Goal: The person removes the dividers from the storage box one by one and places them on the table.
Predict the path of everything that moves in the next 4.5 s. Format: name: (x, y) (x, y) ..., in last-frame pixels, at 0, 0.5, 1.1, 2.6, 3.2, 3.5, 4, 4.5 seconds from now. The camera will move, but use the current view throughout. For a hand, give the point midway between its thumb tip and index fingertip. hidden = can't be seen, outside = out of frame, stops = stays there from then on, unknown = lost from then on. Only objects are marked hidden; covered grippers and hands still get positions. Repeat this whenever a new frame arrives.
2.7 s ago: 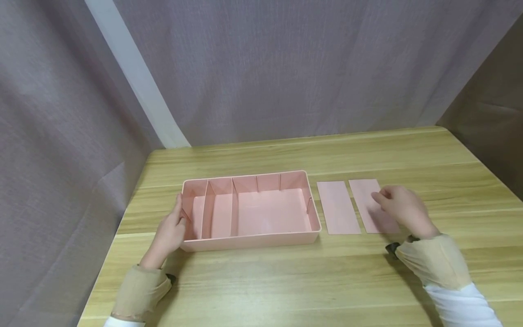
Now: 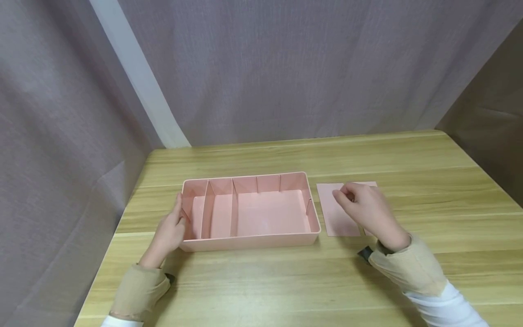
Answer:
right hand: (346, 197) (338, 200) (327, 204) (306, 212) (299, 213) (296, 214) (290, 216) (284, 218)

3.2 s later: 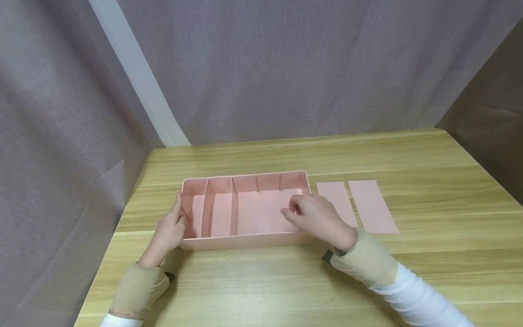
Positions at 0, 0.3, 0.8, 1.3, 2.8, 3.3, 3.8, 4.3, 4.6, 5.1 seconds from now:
right hand: (298, 212) (295, 213) (289, 215) (283, 217) (264, 218) (257, 219) (251, 217) (245, 217) stops

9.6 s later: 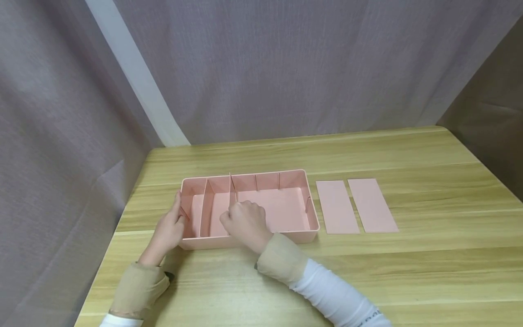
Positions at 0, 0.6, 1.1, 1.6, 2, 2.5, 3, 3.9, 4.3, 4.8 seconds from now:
right hand: (242, 218) (242, 217) (242, 216) (242, 214) (242, 214) (242, 212) (242, 211) stops

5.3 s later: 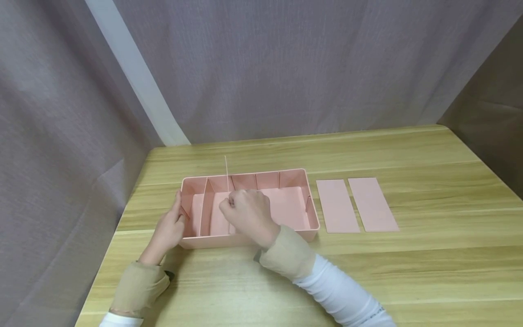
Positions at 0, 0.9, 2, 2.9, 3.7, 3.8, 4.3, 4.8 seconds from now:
pink plastic divider: (228, 192) (228, 187) (239, 185) (257, 182) (270, 182) (272, 181) (282, 178) (293, 176)
right hand: (245, 206) (249, 200) (264, 196) (282, 194) (299, 195) (301, 195) (313, 192) (326, 189)

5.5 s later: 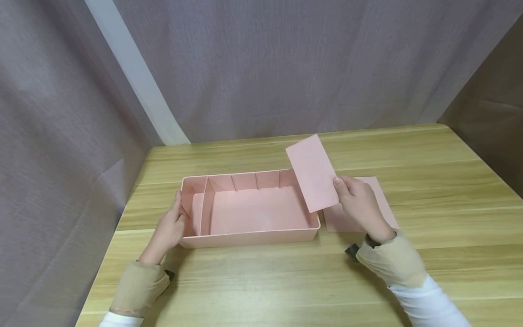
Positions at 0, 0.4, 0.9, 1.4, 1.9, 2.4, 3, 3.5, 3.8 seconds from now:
pink plastic divider: hidden (322, 173) (335, 173) (348, 173) (360, 174) (372, 177) (384, 179) (390, 184) (393, 187)

